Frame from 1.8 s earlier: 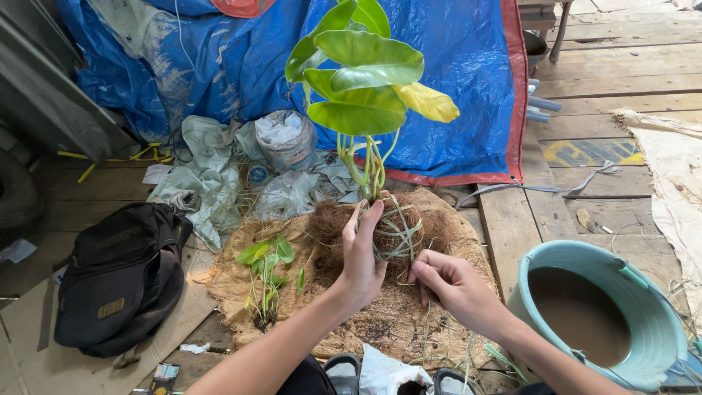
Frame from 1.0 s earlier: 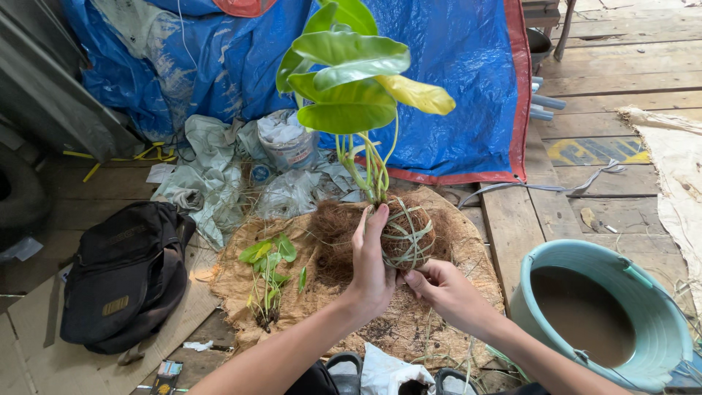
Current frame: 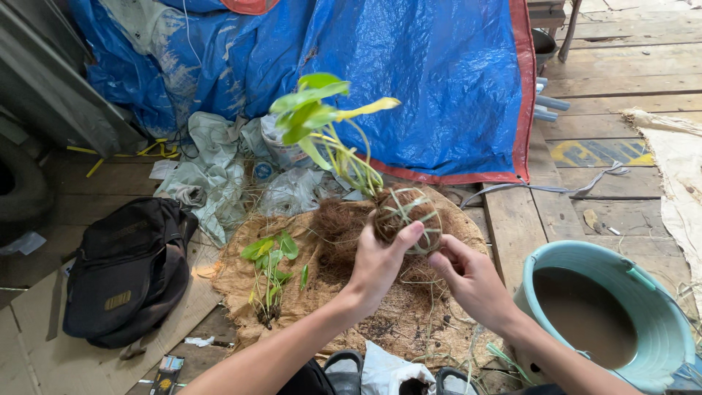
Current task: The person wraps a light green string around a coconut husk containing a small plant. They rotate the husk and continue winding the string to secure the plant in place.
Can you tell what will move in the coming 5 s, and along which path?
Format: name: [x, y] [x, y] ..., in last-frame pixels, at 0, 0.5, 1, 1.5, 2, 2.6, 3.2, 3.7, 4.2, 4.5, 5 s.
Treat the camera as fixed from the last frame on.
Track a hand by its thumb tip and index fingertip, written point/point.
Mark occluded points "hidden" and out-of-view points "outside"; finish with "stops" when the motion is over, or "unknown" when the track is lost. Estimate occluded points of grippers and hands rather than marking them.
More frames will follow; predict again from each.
leafy plant in coconut husk ball: [404, 214] [400, 211] [427, 239] [423, 259] [413, 275] [411, 265] [410, 247] [402, 229] [395, 218] [396, 210] [402, 207]
light green string: [421, 230] [419, 239] [442, 258] [439, 266] [429, 272] [427, 261] [428, 254] [422, 231] [415, 227] [413, 219] [422, 220]
left hand: [419, 229]/[411, 224] [405, 226]/[394, 223] [424, 255]/[428, 238] [411, 268]/[421, 248] [404, 302]/[414, 252] [412, 306]/[413, 244] [423, 284]/[408, 227] [420, 258]/[396, 210] [417, 243]/[380, 199] [420, 233]/[385, 193] [420, 224]/[391, 195]
right hand: [432, 259]/[425, 252] [430, 263]/[426, 281] [436, 272]/[428, 272] [441, 274]/[435, 268] [444, 256]/[447, 270] [444, 249]/[443, 255] [451, 246]/[449, 244] [451, 243]/[445, 238] [443, 250]/[433, 246] [438, 251]/[429, 248] [431, 257]/[428, 258]

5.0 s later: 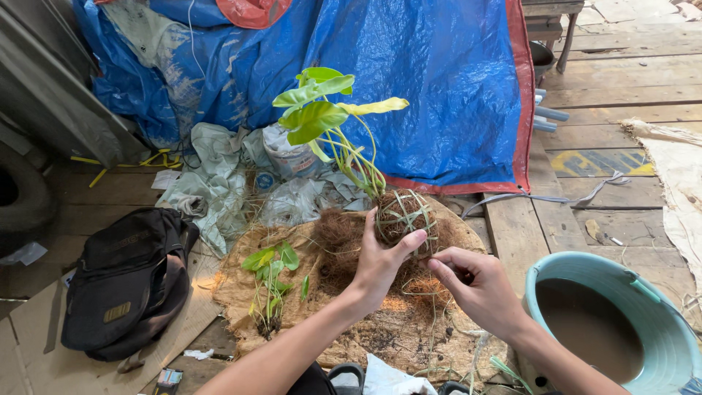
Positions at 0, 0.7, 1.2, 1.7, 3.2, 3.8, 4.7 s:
leafy plant in coconut husk ball: [404, 217] [412, 218] [427, 242] [422, 272] [406, 242] [402, 229] [432, 241]
light green string: [423, 230] [429, 241] [441, 256] [437, 277] [423, 251] [418, 238] [441, 253]
left hand: [422, 235]/[393, 205] [418, 234]/[412, 217] [416, 255]/[432, 254] [401, 272]/[436, 276] [411, 265]/[389, 226] [421, 255]/[398, 214] [405, 228]/[390, 198]
right hand: [433, 268]/[430, 268] [424, 275]/[414, 280] [430, 278]/[422, 282] [453, 281]/[460, 280] [448, 259]/[445, 250] [439, 257]/[432, 244] [457, 245]/[462, 272]

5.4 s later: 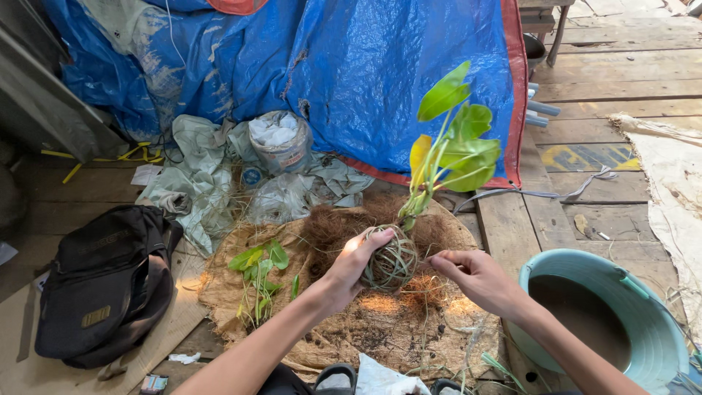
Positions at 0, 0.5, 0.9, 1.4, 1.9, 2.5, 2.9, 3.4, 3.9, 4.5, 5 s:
leafy plant in coconut husk ball: [393, 255] [394, 252] [398, 251] [413, 252] [423, 261] [394, 258] [385, 249] [391, 244] [395, 241] [418, 241] [433, 247]
light green string: [406, 263] [407, 260] [411, 260] [425, 260] [431, 271] [407, 268] [400, 261] [406, 254] [411, 252] [430, 245] [443, 254]
left hand: [389, 232]/[395, 244] [393, 237]/[389, 235] [406, 240]/[394, 238] [421, 253]/[392, 228] [392, 229]/[396, 226] [394, 244]/[397, 240] [386, 239]/[358, 222] [401, 236]/[383, 221] [408, 237]/[390, 220] [437, 256]/[400, 220] [423, 239]/[400, 211]
right hand: [435, 264]/[426, 270] [434, 268]/[428, 266] [431, 269]/[426, 264] [443, 248]/[457, 279] [445, 255]/[451, 282] [424, 270]/[419, 261] [428, 263]/[415, 255] [430, 263]/[423, 248] [426, 264]/[423, 249] [423, 271]/[432, 266] [447, 261]/[457, 278]

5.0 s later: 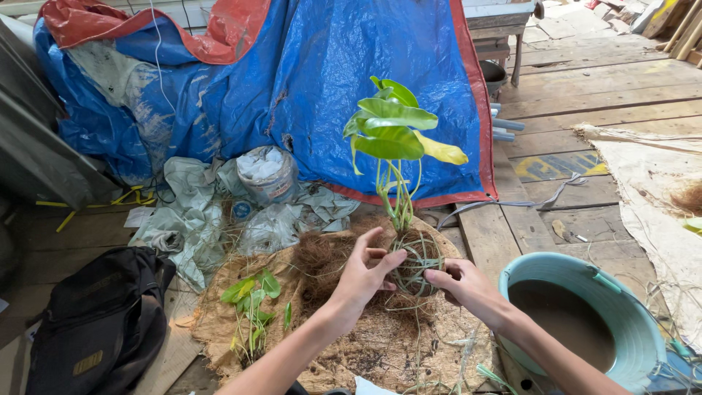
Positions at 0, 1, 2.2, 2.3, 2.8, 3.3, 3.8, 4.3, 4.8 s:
leafy plant in coconut husk ball: [415, 259] [384, 266] [389, 276] [387, 277] [382, 264] [418, 268] [401, 279] [380, 270] [390, 269]
light green string: [426, 266] [398, 275] [398, 286] [396, 287] [396, 271] [424, 275] [407, 291] [385, 283] [395, 280]
left hand: [402, 251]/[380, 228] [395, 259]/[390, 258] [386, 255]/[396, 265] [384, 256]/[394, 265] [386, 250]/[382, 253] [404, 252]/[398, 248] [411, 266]/[382, 254] [386, 259]/[358, 248] [387, 258]/[369, 252]
right hand: [429, 272]/[443, 289] [409, 280]/[410, 287] [403, 282]/[409, 293] [403, 283]/[401, 284] [410, 274]/[408, 268] [431, 269]/[438, 290] [413, 288]/[427, 279] [391, 276]/[408, 266] [395, 276]/[398, 271]

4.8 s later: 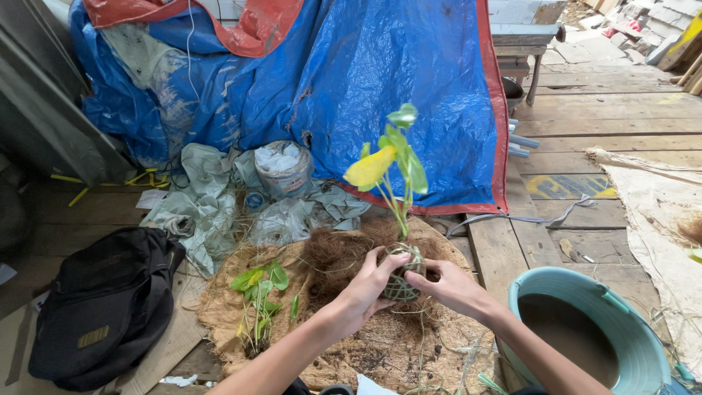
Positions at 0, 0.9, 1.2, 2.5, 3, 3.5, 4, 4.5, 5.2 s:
leafy plant in coconut husk ball: [403, 269] [396, 275] [397, 272] [424, 270] [413, 272] [411, 285] [400, 281] [398, 272] [410, 259]
light green string: [406, 281] [404, 287] [406, 285] [432, 280] [427, 279] [425, 288] [416, 288] [412, 280] [425, 269]
left hand: [403, 257]/[383, 251] [405, 258]/[406, 263] [410, 256]/[405, 261] [426, 248]/[433, 265] [413, 257]/[420, 269] [414, 286]/[415, 275] [411, 278]/[403, 270] [413, 265]/[403, 263] [425, 251]/[412, 250]
right hand: [408, 276]/[409, 272] [411, 284]/[417, 294] [415, 281]/[421, 287] [443, 273]/[442, 294] [444, 269]/[454, 293] [440, 271]/[443, 276] [434, 271]/[436, 269] [431, 276]/[432, 269] [445, 276]/[441, 263]

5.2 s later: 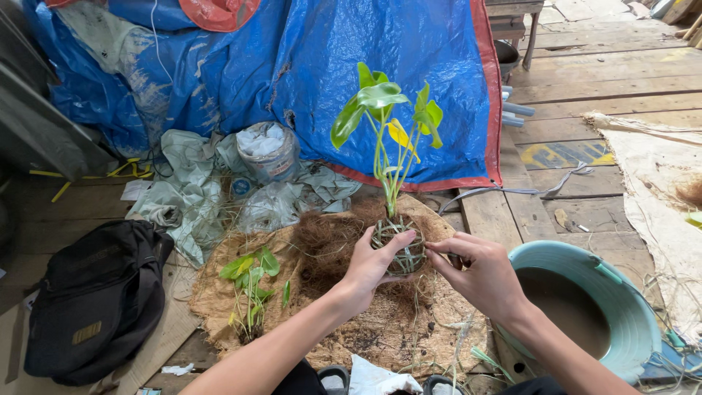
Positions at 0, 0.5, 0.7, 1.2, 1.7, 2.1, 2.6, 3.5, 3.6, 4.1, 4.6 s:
leafy plant in coconut husk ball: [397, 242] [399, 237] [400, 233] [430, 221] [385, 223] [373, 219] [409, 237] [398, 274] [393, 273] [385, 293] [389, 296]
light green string: [412, 252] [415, 246] [413, 240] [434, 230] [401, 234] [391, 231] [413, 246] [408, 284] [405, 282] [401, 296] [404, 296]
left hand: [411, 234]/[400, 232] [409, 228]/[396, 228] [393, 228]/[390, 221] [401, 237]/[382, 201] [397, 231]/[382, 218] [388, 227]/[364, 212] [422, 273]/[387, 216] [397, 259]/[408, 259] [391, 252]/[408, 264] [386, 268]/[391, 286] [396, 281]/[401, 287]
right hand: [433, 258]/[428, 245] [435, 256]/[428, 235] [423, 256]/[429, 230] [446, 221]/[438, 243] [418, 232]/[422, 263] [415, 243]/[391, 257] [421, 245]/[434, 274] [419, 274]/[436, 294] [420, 272]/[440, 294] [418, 289]/[423, 293] [416, 266]/[424, 271]

